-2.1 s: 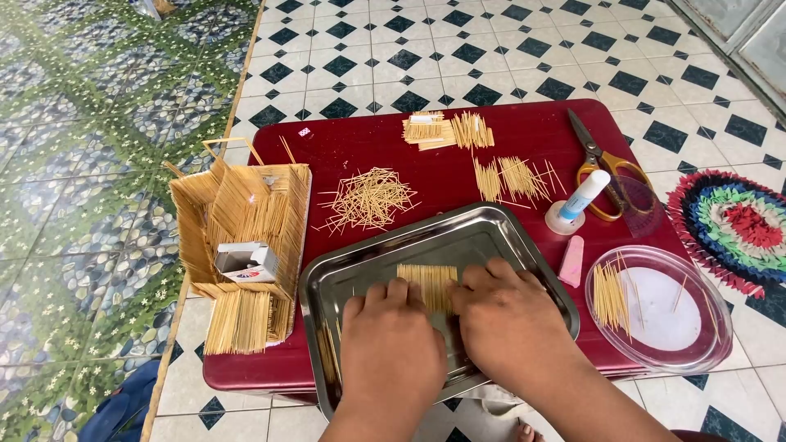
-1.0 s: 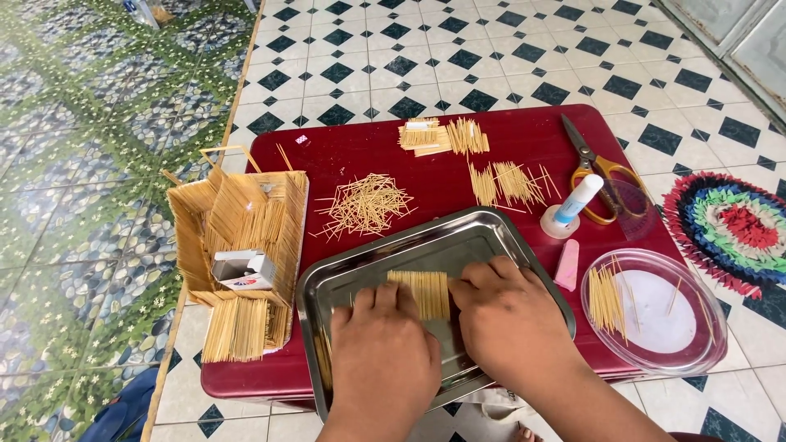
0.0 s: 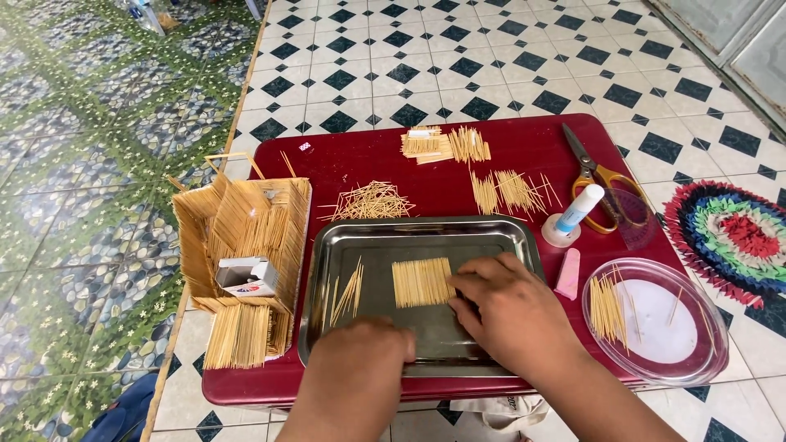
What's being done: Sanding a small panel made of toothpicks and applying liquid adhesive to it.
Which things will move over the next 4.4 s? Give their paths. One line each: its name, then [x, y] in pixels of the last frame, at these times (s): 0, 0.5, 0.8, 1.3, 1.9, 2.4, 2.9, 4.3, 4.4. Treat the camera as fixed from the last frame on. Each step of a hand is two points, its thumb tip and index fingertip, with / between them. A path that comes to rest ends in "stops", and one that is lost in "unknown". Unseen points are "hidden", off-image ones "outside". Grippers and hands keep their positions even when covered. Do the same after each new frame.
small toothpick panel: [422, 282] [431, 292] [439, 295] [429, 294] [408, 286] [411, 277] [402, 273] [421, 284] [423, 285]
pink sanding block: [569, 274] [569, 274] [569, 274] [569, 274] [569, 274] [563, 274] [480, 266] [426, 269] [471, 233]
left hand: [378, 362]/[406, 365] [404, 301]/[390, 268] [415, 310]/[382, 256] [411, 276]/[413, 299] [411, 289]/[409, 278] [408, 277]/[412, 279] [398, 274]/[401, 275] [413, 284]/[421, 286] [412, 285]/[419, 289]
right hand: [459, 302]/[457, 282] [450, 325]/[441, 258] [453, 328]/[452, 284] [441, 296]/[449, 304] [563, 254]/[563, 256] [559, 265]/[589, 305] [507, 261]/[479, 269] [457, 282]/[463, 265] [487, 252]/[492, 234]

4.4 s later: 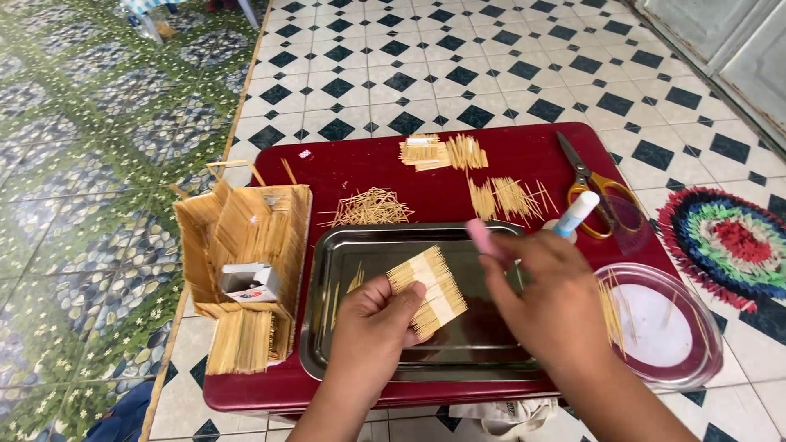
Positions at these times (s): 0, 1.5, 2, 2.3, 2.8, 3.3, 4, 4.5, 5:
small toothpick panel: [427, 291] [430, 293] [434, 297] [437, 299] [433, 305] [432, 299] [416, 282] stops
pink sanding block: [484, 241] [448, 273] [503, 244] [506, 242] [500, 245] [491, 254] [464, 279] [484, 258] [450, 277]
left hand: [417, 291]/[423, 295] [427, 295]/[433, 301] [425, 297]/[430, 298] [424, 295]/[430, 301] [421, 297]/[429, 295] [419, 293]/[428, 297] [404, 280]/[415, 288] [402, 280]/[411, 280] [414, 283]/[419, 296]
right hand: [492, 259]/[497, 241] [455, 290]/[462, 280] [506, 261]/[514, 244] [508, 260]/[519, 245] [501, 266]/[504, 247] [497, 266]/[502, 251] [470, 301]/[479, 280] [488, 274]/[493, 256] [456, 293]/[462, 280]

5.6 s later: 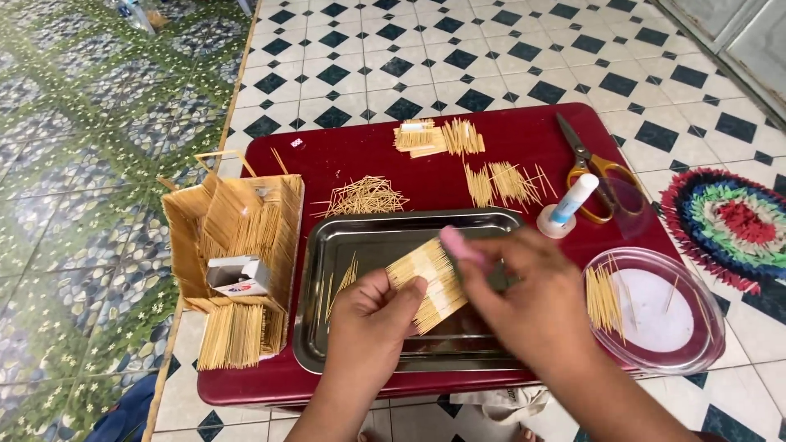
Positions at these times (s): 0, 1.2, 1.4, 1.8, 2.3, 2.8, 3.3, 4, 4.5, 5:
small toothpick panel: [427, 284] [429, 284] [421, 278] [417, 274] [415, 271] [414, 272] [423, 281] [429, 275] [404, 279] [412, 281]
pink sanding block: [461, 247] [483, 239] [441, 270] [474, 247] [456, 254] [446, 273] [475, 236] [480, 229] [472, 234] [437, 266]
left hand: [417, 288]/[422, 297] [418, 289]/[425, 278] [418, 288]/[423, 267] [405, 279]/[415, 278] [405, 278]/[414, 282] [410, 279]/[419, 282] [413, 284]/[420, 283] [387, 286]/[424, 264] [411, 280]/[397, 240] [398, 272]/[417, 258]
right hand: [469, 265]/[476, 251] [483, 264]/[489, 243] [449, 288]/[454, 271] [481, 264]/[485, 244] [464, 266]/[468, 253] [455, 293]/[460, 273] [482, 256]/[489, 234] [494, 248]/[486, 232] [484, 259]/[481, 235] [445, 290]/[450, 258]

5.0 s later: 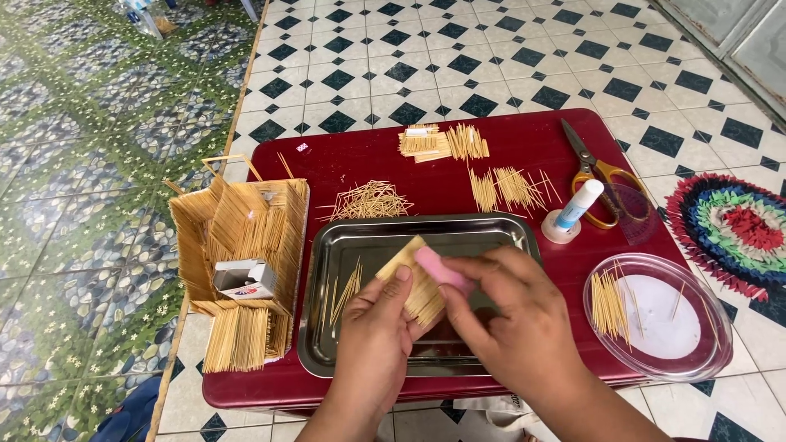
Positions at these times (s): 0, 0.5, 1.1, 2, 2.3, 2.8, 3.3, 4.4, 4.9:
small toothpick panel: [415, 285] [426, 288] [417, 286] [401, 280] [398, 279] [397, 279] [391, 277] [378, 271] [369, 269]
pink sanding block: [441, 270] [454, 248] [469, 246] [474, 249] [473, 249] [443, 274] [430, 280] [444, 291] [453, 297]
left hand: [402, 275]/[421, 262] [409, 282]/[430, 282] [396, 276]/[417, 271] [374, 268]/[396, 263] [374, 267]/[392, 260] [408, 283]/[392, 239] [401, 280]/[386, 240] [409, 284]/[364, 225] [397, 280]/[352, 227]
right hand: [448, 294]/[453, 261] [464, 262]/[467, 242] [476, 261]/[479, 238] [479, 266]/[485, 246] [483, 265]/[484, 248] [465, 301]/[450, 270] [448, 306]/[437, 276] [459, 300]/[442, 290] [475, 297]/[455, 295]

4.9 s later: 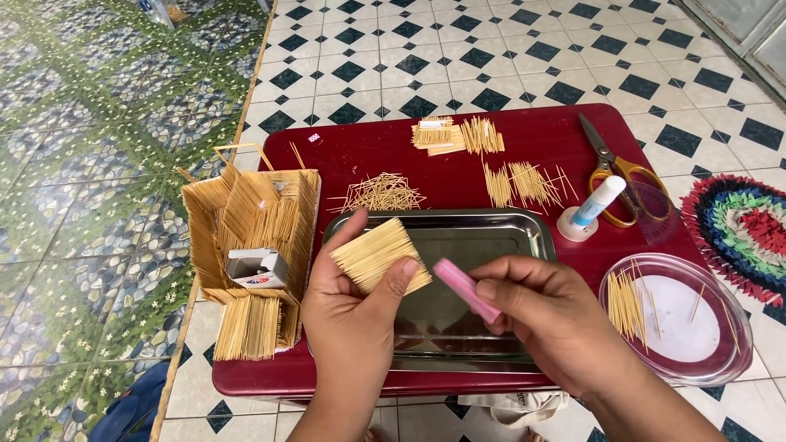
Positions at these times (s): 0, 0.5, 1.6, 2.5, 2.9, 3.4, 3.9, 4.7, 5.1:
small toothpick panel: [381, 259] [374, 257] [426, 283] [421, 273] [422, 279] [425, 281] [433, 289] [445, 302] [454, 302]
pink sanding block: [465, 290] [449, 294] [483, 258] [477, 262] [464, 278] [455, 288] [456, 297] [483, 258] [506, 243]
left hand: [409, 271]/[364, 216] [404, 267]/[357, 215] [435, 278]/[436, 282] [415, 269]/[423, 261] [425, 280]/[430, 285] [429, 281]/[438, 284] [439, 306]/[450, 296] [441, 310]/[447, 305] [444, 307]/[451, 305]
right hand: [489, 290]/[468, 287] [465, 308]/[450, 301] [497, 273]/[482, 254] [481, 287]/[490, 256] [471, 297]/[476, 268] [464, 310]/[462, 278] [462, 317]/[459, 285] [487, 277]/[493, 251] [511, 257]/[515, 241]

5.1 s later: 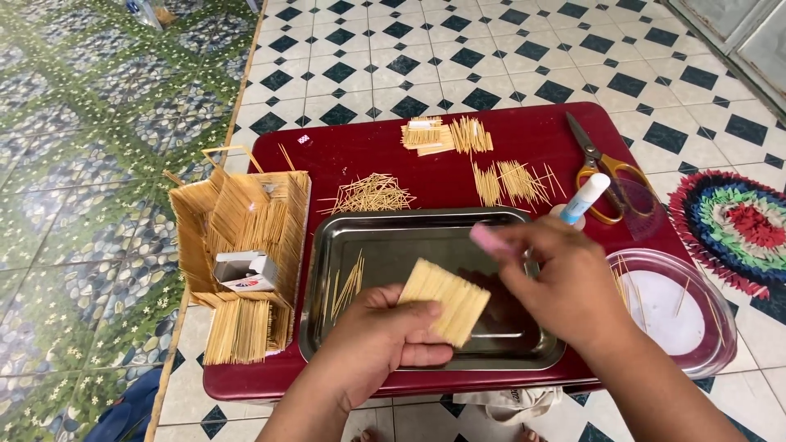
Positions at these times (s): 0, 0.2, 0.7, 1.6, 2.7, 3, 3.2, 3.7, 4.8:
small toothpick panel: [443, 302] [428, 280] [437, 284] [441, 287] [443, 295] [442, 293] [444, 311] [418, 291] [441, 294]
pink sanding block: [494, 243] [496, 271] hidden hidden hidden hidden hidden [489, 286] [571, 269]
left hand: [433, 308]/[441, 306] [415, 283]/[429, 285] [439, 293]/[441, 288] [437, 295]/[437, 289] [425, 307]/[421, 314] [421, 305]/[419, 309] [432, 321]/[429, 314] [410, 302]/[403, 265] [430, 333]/[429, 295]
right hand: [499, 257]/[503, 241] [509, 286]/[503, 269] [480, 296]/[449, 290] [461, 299]/[452, 295] [462, 301]/[453, 300] [463, 303]/[453, 299] [464, 319]/[453, 311] [487, 302]/[474, 272] [477, 314]/[465, 305]

